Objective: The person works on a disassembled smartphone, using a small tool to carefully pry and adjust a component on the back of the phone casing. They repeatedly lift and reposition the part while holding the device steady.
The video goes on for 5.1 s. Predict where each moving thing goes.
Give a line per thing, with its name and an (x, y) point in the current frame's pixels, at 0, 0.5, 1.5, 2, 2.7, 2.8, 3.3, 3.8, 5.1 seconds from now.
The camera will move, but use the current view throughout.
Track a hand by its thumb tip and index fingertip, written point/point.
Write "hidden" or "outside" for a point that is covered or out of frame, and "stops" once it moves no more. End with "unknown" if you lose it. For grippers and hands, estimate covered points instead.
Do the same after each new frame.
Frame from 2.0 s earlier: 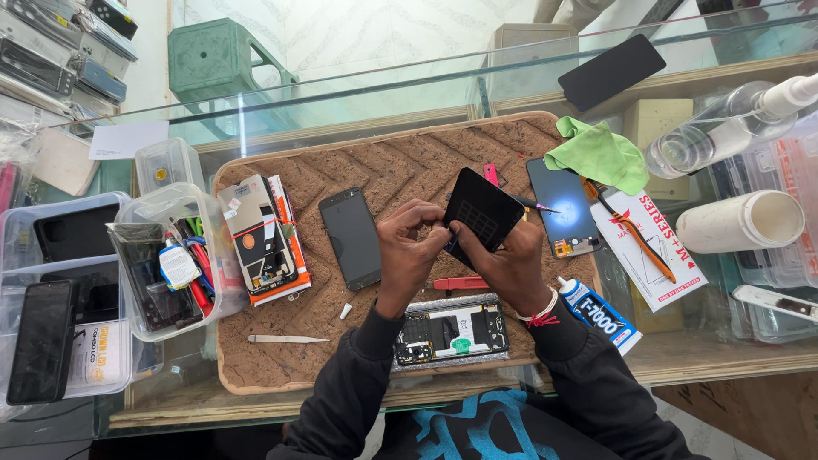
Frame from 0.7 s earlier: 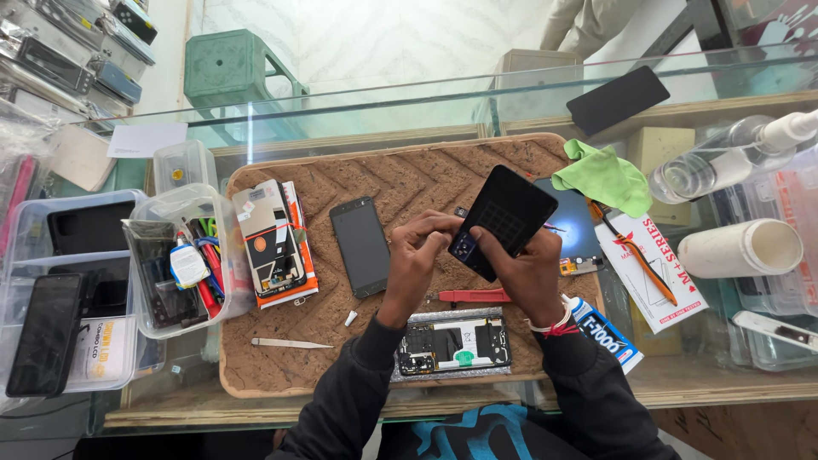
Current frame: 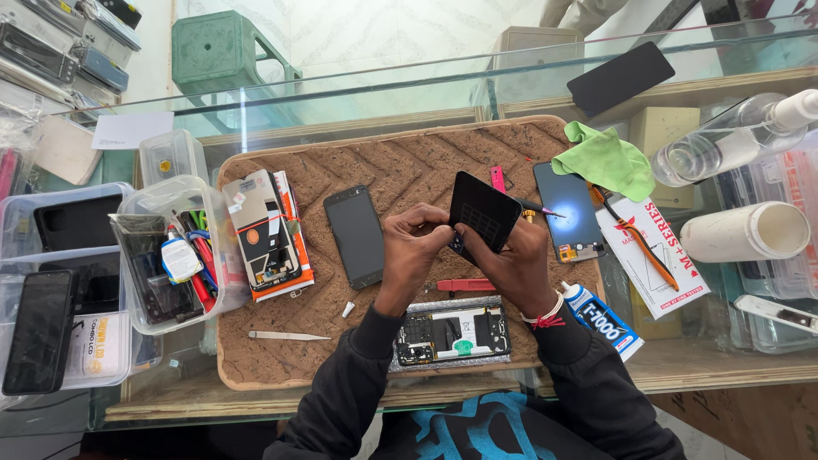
black phone back cover: (483, 216) (503, 210) (497, 211) (480, 218) (500, 206) (493, 206) (544, 204) (517, 198) (492, 212)
left hand: (449, 226)/(452, 221) (449, 233)/(463, 218) (450, 229)/(460, 220) (445, 226)/(448, 222) (451, 225)/(452, 214) (448, 226)/(445, 213) (397, 207)/(402, 219) (438, 215)/(442, 208) (443, 223)/(448, 220)
right hand: (462, 231)/(467, 222) (473, 222)/(476, 219) (469, 226)/(473, 218) (459, 232)/(465, 220) (471, 219)/(476, 214) (466, 220)/(473, 214) (510, 204)/(518, 205) (491, 207)/(493, 202) (461, 223)/(471, 222)

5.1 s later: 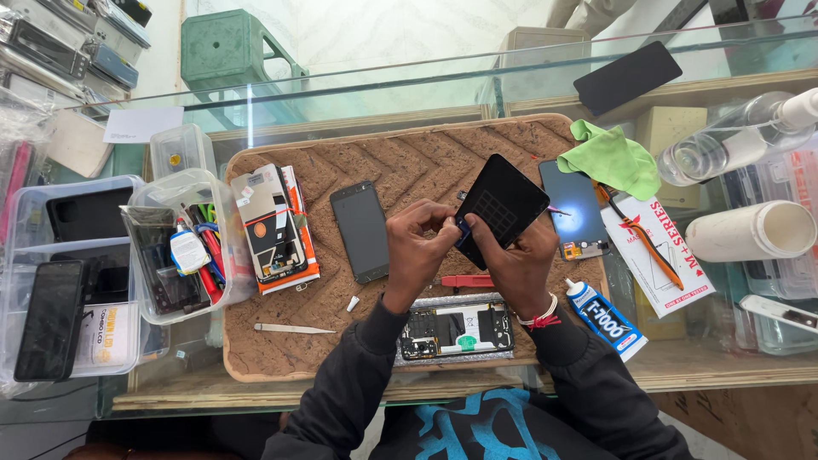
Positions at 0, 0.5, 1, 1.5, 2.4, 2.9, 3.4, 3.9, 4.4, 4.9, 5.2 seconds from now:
black phone back cover: (501, 210) (510, 208) (509, 210) (500, 215) (506, 212) (508, 213) (507, 209) (508, 212) (520, 209) (508, 215) (507, 215)
right hand: (471, 219)/(480, 219) (479, 218)/(488, 216) (480, 220)/(488, 214) (471, 224)/(481, 218) (478, 221)/(484, 217) (479, 222)/(487, 217) (480, 219)/(488, 217) (478, 221)/(488, 218) (491, 214)/(497, 208) (479, 221)/(489, 215) (477, 222)/(487, 218)

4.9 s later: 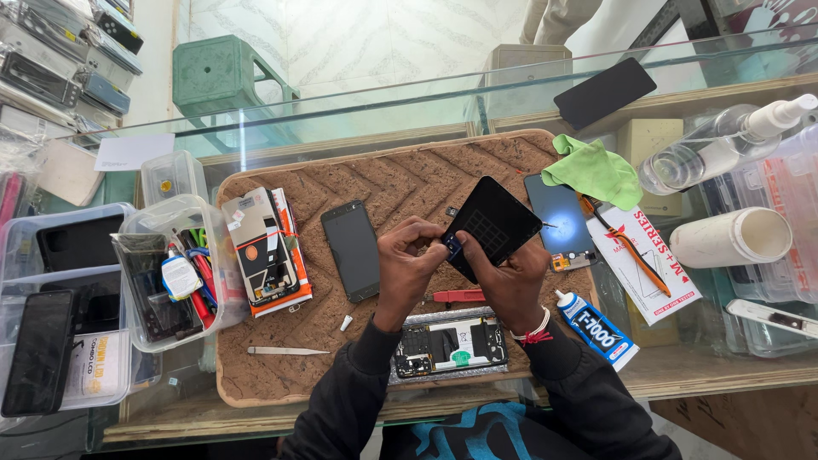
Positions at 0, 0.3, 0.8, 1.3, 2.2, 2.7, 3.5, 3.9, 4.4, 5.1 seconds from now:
right hand: (463, 237)/(473, 231) (461, 238)/(470, 233) (467, 237)/(477, 231) (461, 234)/(470, 233) (462, 239)/(470, 232) (460, 237)/(472, 233) (462, 240)/(475, 238) (461, 241)/(473, 237) (467, 239)/(477, 233) (478, 231)/(488, 226)

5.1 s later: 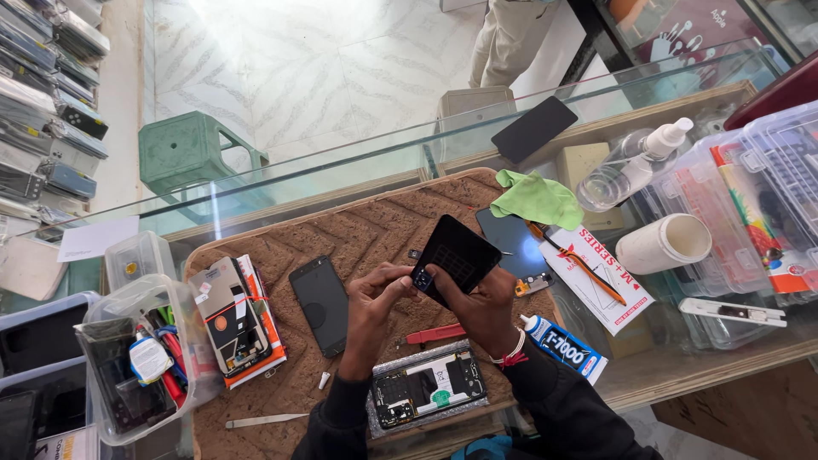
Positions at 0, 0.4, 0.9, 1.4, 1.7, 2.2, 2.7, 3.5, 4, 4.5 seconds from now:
black phone back cover: (456, 259) (442, 265) (443, 286) (465, 304) (476, 256) (466, 257) (456, 261) (448, 261) (451, 259) (443, 264)
left hand: (406, 284)/(415, 273) (409, 279)/(406, 271) (404, 283)/(399, 275) (368, 273)/(371, 274) (346, 280)/(357, 293) (389, 269)/(384, 267) (409, 279)/(411, 275) (409, 276)/(408, 272) (408, 280)/(408, 276) (403, 285)/(407, 282)
right hand: (432, 272)/(440, 266) (423, 281)/(430, 268) (418, 296)/(422, 281) (438, 294)/(436, 277) (452, 258)/(462, 255) (442, 264)/(450, 255) (432, 272)/(439, 267) (426, 275)/(431, 270) (428, 272)/(433, 269) (422, 279)/(428, 270)

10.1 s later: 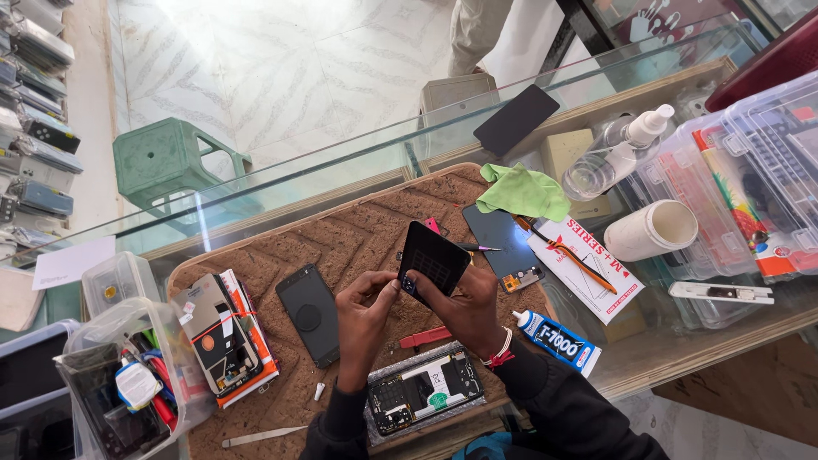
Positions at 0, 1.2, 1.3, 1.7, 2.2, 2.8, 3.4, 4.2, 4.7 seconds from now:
black phone back cover: (433, 263) (456, 247) (450, 253) (439, 259) (441, 258) (429, 274) stops
left hand: (394, 286)/(397, 278) (374, 282)/(376, 285) (383, 283)/(381, 277) (386, 287)/(392, 278) stops
right hand: (414, 277)/(421, 268) (435, 258)/(436, 255) (431, 262)/(432, 258) (417, 273)/(418, 270) (415, 271)/(420, 264) (402, 287)/(409, 282) (404, 286)/(411, 281) stops

